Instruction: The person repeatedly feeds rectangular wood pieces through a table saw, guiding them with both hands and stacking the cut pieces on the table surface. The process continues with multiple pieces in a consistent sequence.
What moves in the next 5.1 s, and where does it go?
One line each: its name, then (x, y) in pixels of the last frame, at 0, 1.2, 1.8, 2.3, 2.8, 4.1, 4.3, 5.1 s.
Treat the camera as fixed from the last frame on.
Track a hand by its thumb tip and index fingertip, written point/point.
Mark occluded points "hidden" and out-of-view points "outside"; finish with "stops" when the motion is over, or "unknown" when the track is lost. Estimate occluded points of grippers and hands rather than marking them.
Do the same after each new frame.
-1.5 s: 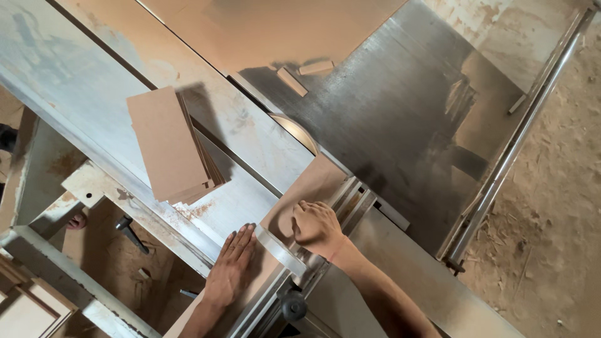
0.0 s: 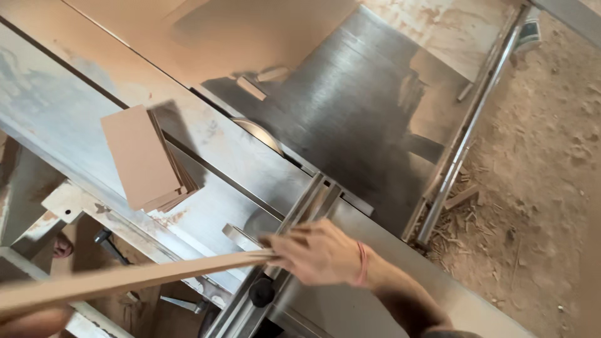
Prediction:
long MDF strip: (131, 279) (329, 105) (335, 103) (333, 96) (348, 67) (383, 95) (339, 103) (333, 101)
small rectangular MDF piece: hidden hidden hidden hidden (279, 181) (126, 142) stops
sliding saw table with metal crosscut fence: (286, 246) (286, 246) (296, 226) (296, 221) (295, 219) (239, 212) (239, 212) (280, 209)
left hand: (97, 181)/(54, 162) (259, 185)/(263, 173) (251, 195)/(256, 182) (253, 200)/(258, 183) (254, 200)/(257, 192) (154, 166)/(136, 155) (240, 171)/(247, 165) (245, 196)/(254, 186)
right hand: (274, 263)/(271, 237) (386, 68)/(389, 67) (343, 100)/(359, 76) (340, 110)/(353, 79) (335, 105)/(350, 75) (402, 129)/(403, 143) (352, 135)/(347, 142) (345, 111)/(354, 89)

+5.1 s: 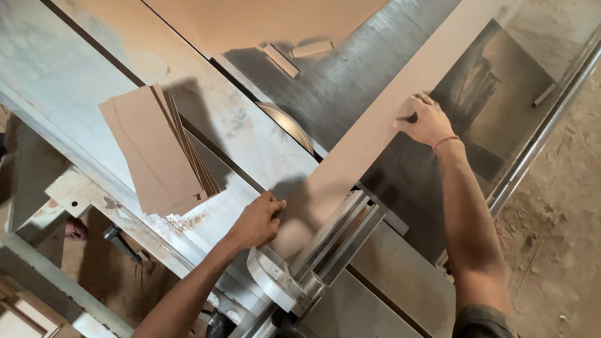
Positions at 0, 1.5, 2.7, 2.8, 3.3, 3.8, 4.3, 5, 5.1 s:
long MDF strip: (390, 117) (475, 124) (373, 147) (370, 146) (363, 141) (367, 142) (391, 97) (431, 136) (436, 143)
small rectangular MDF piece: hidden (315, 214) (144, 151) stops
sliding saw table with metal crosscut fence: (321, 258) (317, 271) (317, 271) (317, 271) (317, 259) (323, 262) (323, 267) (310, 271) (310, 271)
left hand: (274, 218)/(284, 204) (293, 221)/(288, 207) (284, 210)/(285, 190) (279, 213)/(281, 195) (275, 228)/(276, 211) (275, 228)/(275, 216) (275, 227)/(275, 220) (283, 222)/(275, 207) (279, 219)/(273, 196)
right hand: (397, 125)/(412, 98) (439, 155)/(463, 155) (434, 113)/(437, 106) (424, 101)/(434, 90) (385, 133)/(408, 97) (384, 133)/(393, 97) (381, 127)/(392, 91) (421, 153)/(430, 133) (415, 159)/(437, 141)

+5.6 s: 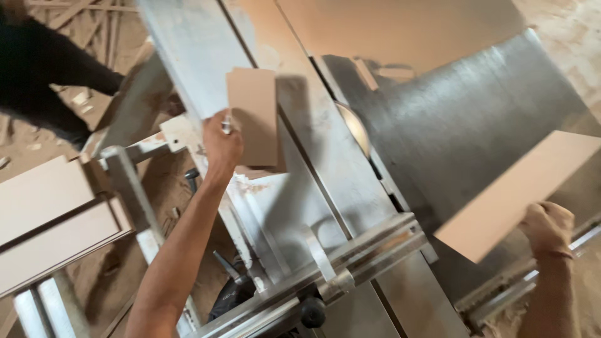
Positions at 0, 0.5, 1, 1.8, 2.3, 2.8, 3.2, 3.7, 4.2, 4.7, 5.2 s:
long MDF strip: (516, 194) (417, 183) (398, 182) (436, 155) (461, 185) (465, 211) (480, 210) (434, 167) (370, 198) (373, 200) (376, 213)
small rectangular MDF piece: hidden hidden hidden (354, 207) (351, 206) (346, 173) (262, 110) (245, 110) stops
left hand: (234, 125)/(228, 107) (357, 205)/(362, 186) (333, 212)/(336, 197) (329, 213)/(330, 202) (330, 212)/(330, 201) (315, 180)/(317, 163) (241, 121)/(234, 107) (304, 168)/(306, 162) (351, 200)/(345, 188) (349, 210)/(343, 192) (342, 211)/(343, 196)
right hand: (530, 207)/(520, 216) (473, 195)/(464, 198) (448, 164)/(467, 142) (441, 168)/(460, 138) (473, 197)/(510, 165) (476, 180)/(513, 183) (518, 177)/(515, 185) (474, 162)/(482, 158) (462, 202)/(460, 198) (382, 254)/(383, 245) (357, 234)/(362, 240)

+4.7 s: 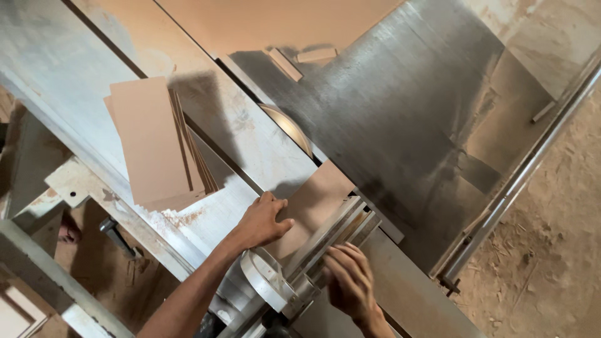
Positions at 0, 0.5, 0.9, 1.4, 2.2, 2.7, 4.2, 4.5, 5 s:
long MDF strip: (308, 208) (310, 224) (304, 225) (299, 222) (152, 162) (142, 160) stops
long MDF strip: hidden hidden hidden hidden outside outside (248, 280) (248, 279) (251, 295)
sliding saw table with metal crosscut fence: (316, 263) (314, 258) (315, 251) (315, 263) (332, 250) (328, 231) (307, 282) (309, 268) (310, 266)
left hand: (291, 222)/(283, 202) (285, 224)/(285, 206) (283, 220)/(282, 206) (281, 223)/(285, 203) (156, 161)/(138, 141) (35, 293)/outside (236, 276)/(231, 243) (236, 278)/(231, 244) (239, 281)/(232, 249)
right hand: (329, 264)/(328, 255) (300, 249)/(307, 253) (303, 256)/(307, 254) (301, 254)/(301, 252) (320, 241)/(320, 236) (303, 200)/(298, 186) (279, 317)/(270, 276) (284, 240)/(296, 230) (287, 238)/(299, 234)

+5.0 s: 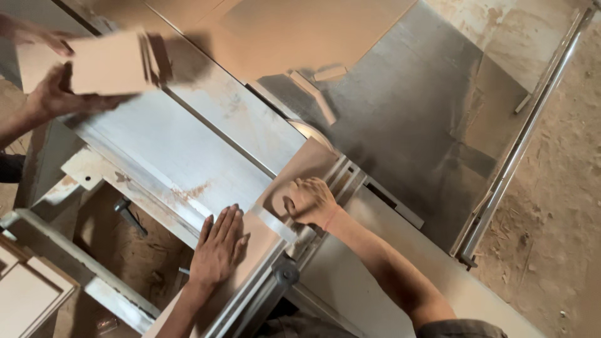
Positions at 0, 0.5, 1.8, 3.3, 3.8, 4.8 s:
long MDF strip: (255, 235) (245, 251) outside (401, 188) (427, 192) (353, 56)
left hand: (244, 239)/(236, 210) (229, 261)/(216, 240) (349, 199)/(364, 186) (373, 299)/(370, 294) (341, 281)/(328, 247) (273, 154)/(276, 141)
right hand: (287, 199)/(298, 196) (290, 201)/(297, 200) (330, 271)/(342, 255) (360, 211)/(356, 196) (374, 224)/(370, 208) (418, 89)/(422, 81)

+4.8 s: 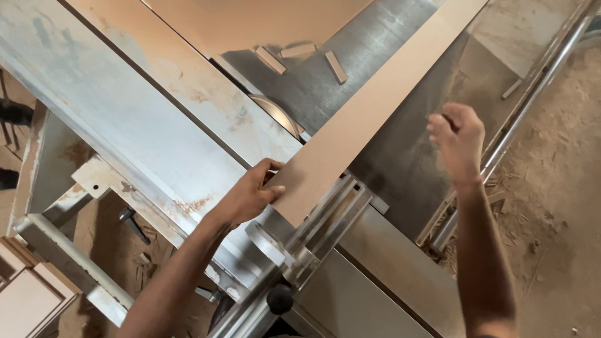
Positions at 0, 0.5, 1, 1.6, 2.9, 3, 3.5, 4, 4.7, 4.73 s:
long MDF strip: (376, 101) (376, 109) (374, 111) (376, 107) (446, 100) (442, 97) (429, 94) (422, 94) (372, 113) (372, 113)
small rectangular MDF piece: hidden hidden hidden hidden (247, 149) (204, 141) (153, 138) stops
left hand: (283, 188)/(286, 172) (280, 202)/(278, 189) (279, 207)/(277, 194) (278, 208)/(271, 203) (228, 174)/(226, 160) (195, 165)/(187, 153) (163, 168)/(141, 156) (285, 172)/(286, 162) (276, 202)/(277, 189) (276, 203)/(277, 190)
right hand: (438, 119)/(443, 109) (392, 99)/(409, 79) (381, 115)/(400, 90) (380, 119)/(398, 90) (439, 161)/(440, 160) (447, 158)/(446, 162) (407, 136)/(437, 130) (418, 147)/(410, 152) (379, 112)/(391, 91) (377, 114)/(390, 93)

